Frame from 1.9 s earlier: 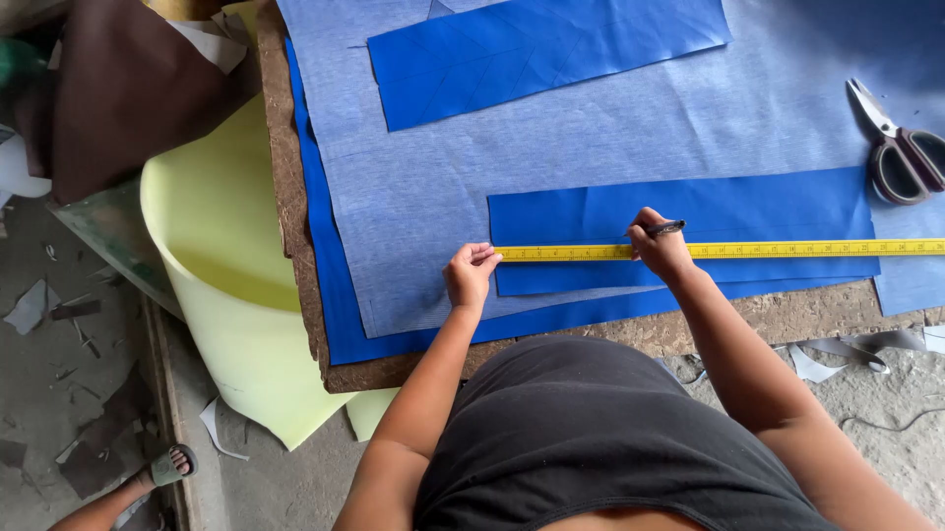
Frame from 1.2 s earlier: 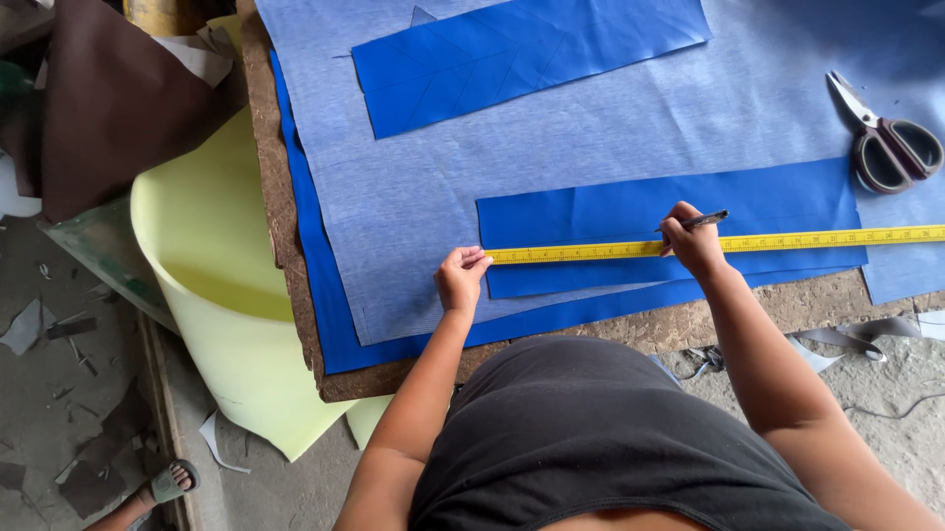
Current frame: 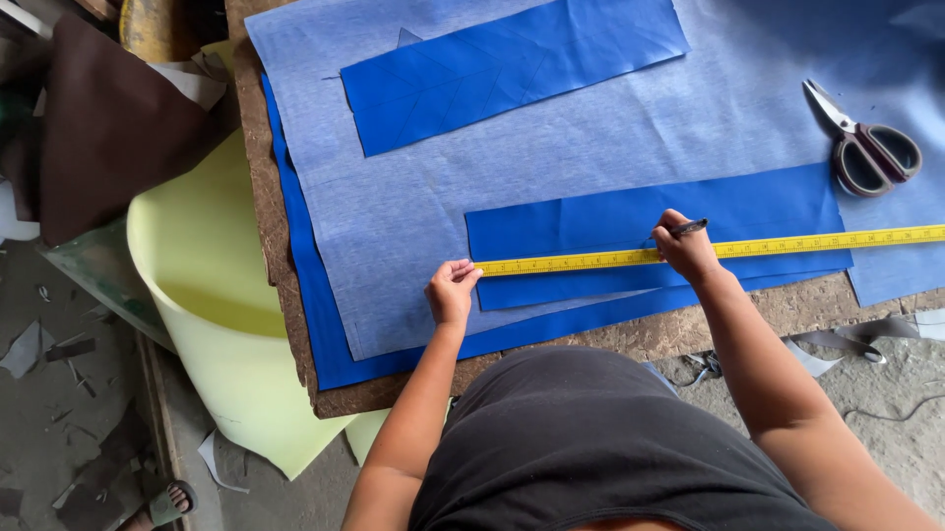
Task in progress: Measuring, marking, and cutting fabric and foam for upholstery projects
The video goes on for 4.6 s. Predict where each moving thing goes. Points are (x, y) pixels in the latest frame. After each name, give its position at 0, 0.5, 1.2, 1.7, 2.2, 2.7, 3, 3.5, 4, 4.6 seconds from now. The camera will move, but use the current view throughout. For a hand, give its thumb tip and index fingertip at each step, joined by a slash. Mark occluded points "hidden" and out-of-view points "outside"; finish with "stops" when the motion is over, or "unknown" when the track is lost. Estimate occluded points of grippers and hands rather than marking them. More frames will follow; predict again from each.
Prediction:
long yellow ruler: (765, 246) (772, 249) (794, 249) (798, 247) (799, 247) (753, 256) (726, 205) (714, 194) (691, 189) (699, 184)
black pen: (682, 230) (702, 227) (733, 225) (747, 218) (740, 223) (808, 263) (799, 210) (754, 196) (540, 197) (567, 190)
left hand: (481, 272)/(469, 261) (480, 273)/(467, 263) (480, 275)/(466, 266) (480, 273)/(467, 265) (480, 272)/(467, 264) (475, 274)/(467, 263) (464, 236)/(457, 229) (462, 228)/(454, 221) stops
right hand: (656, 233)/(652, 239) (664, 224)/(661, 230) (702, 228)/(696, 236) (715, 223)/(710, 230) (713, 227)/(707, 231) (786, 260)/(786, 240) (778, 199)/(782, 184) (725, 183)/(736, 168) (509, 201)/(510, 205) (534, 190)/(533, 195)

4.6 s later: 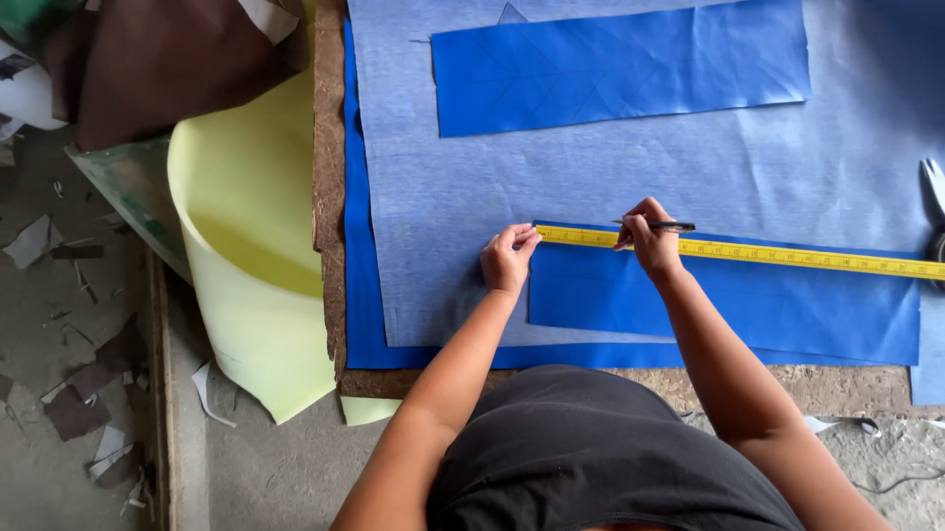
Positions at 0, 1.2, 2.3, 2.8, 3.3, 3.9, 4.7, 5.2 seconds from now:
long yellow ruler: (812, 258) (823, 261) (830, 262) (832, 263) (839, 265) (840, 265) (851, 265) (853, 265)
black pen: (660, 226) (650, 220) (676, 228) (655, 226) (713, 235) (709, 235) (769, 240) (762, 237)
right hand: (625, 217)/(621, 221) (615, 213)/(609, 215) (646, 224)/(639, 227) (630, 224)/(623, 227) (681, 228)/(674, 232) (681, 229)/(674, 232) (735, 232)/(726, 236) (730, 230)/(721, 233)

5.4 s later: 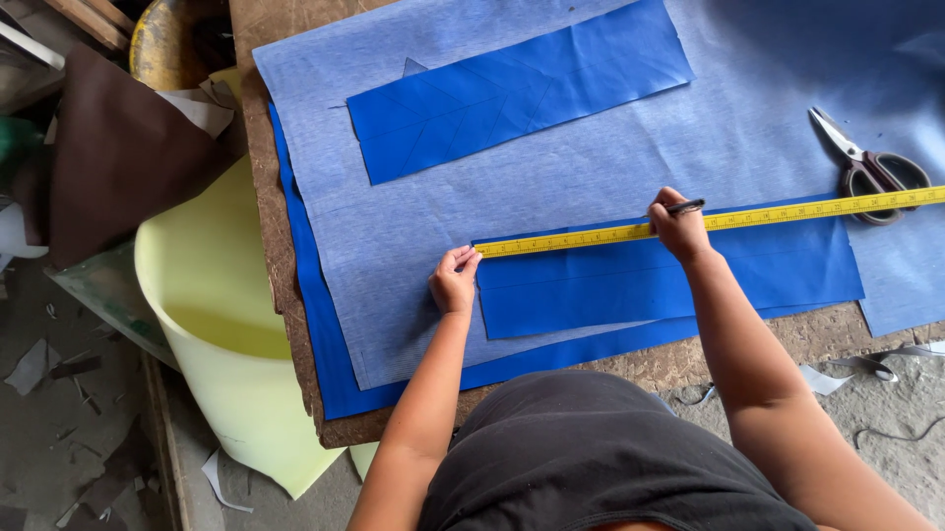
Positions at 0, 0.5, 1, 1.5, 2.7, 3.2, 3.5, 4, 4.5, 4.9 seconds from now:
long yellow ruler: (760, 215) (760, 217) (786, 218) (752, 339) (737, 335) (738, 336) (739, 335) (751, 332) stops
black pen: (679, 208) (683, 209) (739, 230) (791, 355) (567, 332) (552, 337) (588, 327) (624, 329) (604, 333) (629, 326)
left hand: (482, 251)/(470, 247) (480, 251)/(470, 247) (471, 252)/(465, 245) (498, 357)/(485, 345) (497, 349)/(485, 336) stops
right hand: (652, 209)/(648, 214) (658, 212)/(652, 217) (708, 246)/(720, 210) (763, 347)/(759, 334) (533, 338)/(534, 338) (525, 340)/(525, 343) (554, 330)/(552, 333) (590, 330)/(589, 333) (573, 335)/(571, 338) (595, 328)/(591, 331)

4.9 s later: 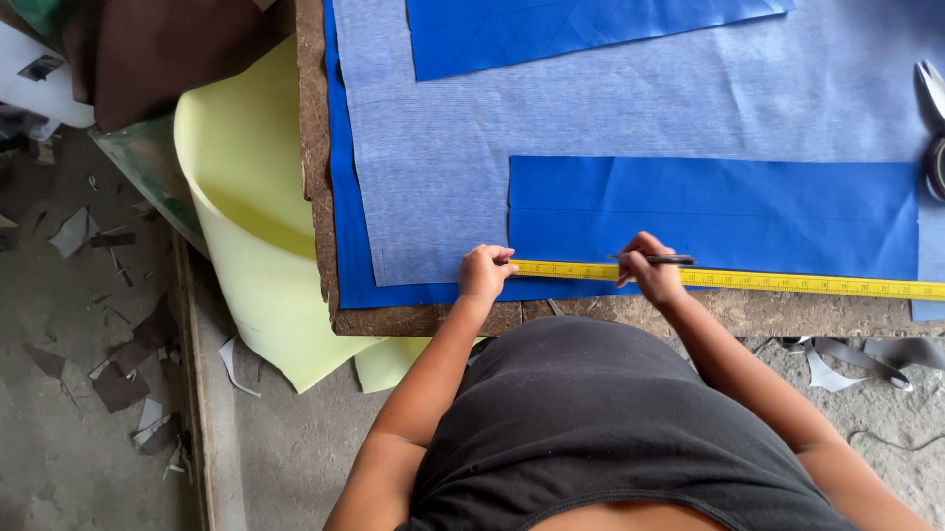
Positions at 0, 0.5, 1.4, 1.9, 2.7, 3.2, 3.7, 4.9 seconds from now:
long yellow ruler: (793, 285) (798, 283) (817, 286) (831, 282) (730, 296) (859, 304) (844, 346) (691, 220)
black pen: (659, 258) (688, 267) (742, 271) (776, 270) (744, 321) (858, 364) (834, 375) (714, 256)
blue vinyl strip: (710, 218) (710, 218) (710, 218) (710, 218) (639, 130) (614, 138) (615, 226) (611, 210)
left hand: (518, 268)/(513, 251) (516, 268)/(512, 252) (514, 268)/(510, 251) (513, 261)/(510, 245) (523, 15)/outside (686, 271)/(693, 228) (666, 396)/(675, 381) (558, 153)/(498, 120)
right hand: (623, 256)/(617, 259) (653, 261)/(649, 263) (703, 264)/(699, 267) (738, 259)/(732, 258) (718, 307)/(722, 294) (850, 324)/(862, 323) (819, 342)/(814, 330) (698, 235)/(699, 223)

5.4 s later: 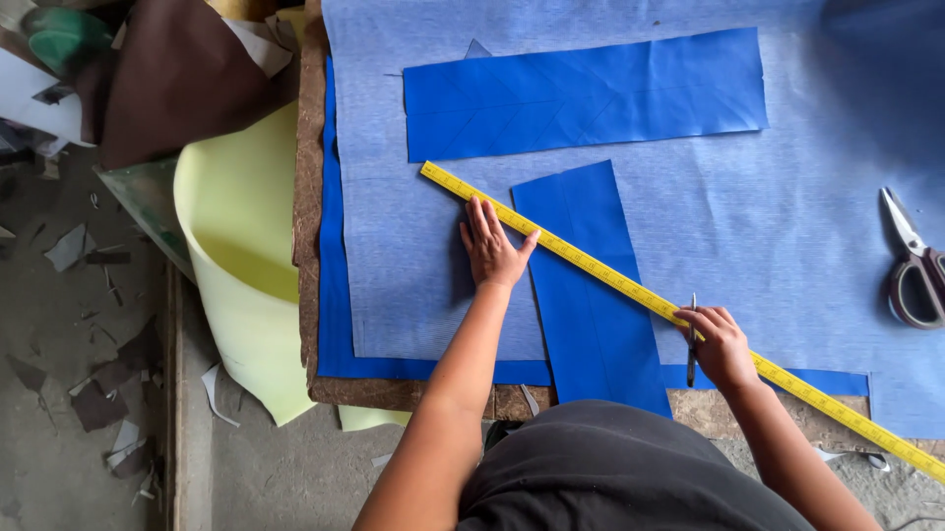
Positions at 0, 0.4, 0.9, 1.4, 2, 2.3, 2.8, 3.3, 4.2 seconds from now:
long yellow ruler: (676, 316) (673, 311) (623, 283) (630, 291) (706, 375) (707, 375) (622, 326) (611, 329) (700, 429)
black pen: (691, 344) (704, 304) (557, 198) (609, 246) (649, 341) (649, 338) (625, 302) (574, 282) (646, 391)
left hand: (540, 233)/(487, 199) (541, 232)/(488, 198) (542, 230)/(485, 195) (544, 233)/(486, 196) (548, 282)/(490, 246) (547, 280)/(490, 245) (549, 280)/(491, 245) (549, 284)/(490, 249) (536, 328)/(490, 294)
right hand: (674, 322)/(672, 314) (671, 279)/(665, 266) (535, 192)/(533, 201) (584, 240)/(583, 248) (626, 342)/(629, 330) (627, 340)/(629, 329) (609, 297)/(604, 279) (554, 278)/(558, 283) (625, 393)/(627, 380)

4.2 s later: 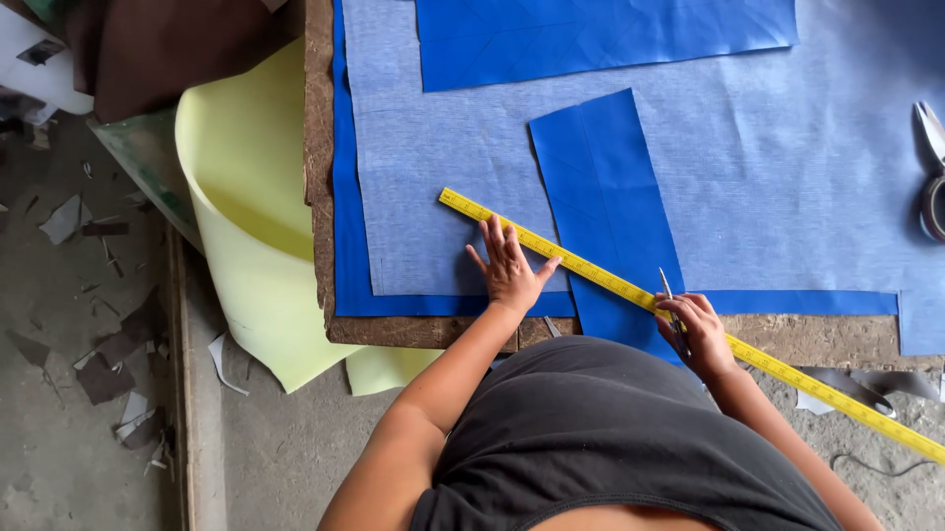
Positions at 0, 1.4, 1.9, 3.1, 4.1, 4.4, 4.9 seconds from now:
long yellow ruler: (732, 345) (701, 327) (717, 325) (713, 348) (627, 289) (687, 330) (719, 355)
black pen: (675, 314) (670, 305) (659, 302) (660, 314) (631, 267) (706, 338) (738, 360)
blue vinyl strip: (616, 232) (616, 232) (609, 198) (611, 207) (611, 207) (611, 207) (612, 229)
left hand: (559, 260)/(512, 226) (560, 258)/(514, 223) (609, 188)/(584, 153) (578, 250)/(536, 211) (578, 247)/(537, 208) (576, 249)/(535, 211) (582, 372)/(614, 343)
right hand: (653, 318)/(655, 304) (649, 305)/(644, 295) (650, 304)/(637, 293) (650, 316)/(639, 304) (606, 253)/(600, 258) (672, 346)/(693, 320) (711, 368)/(724, 350)

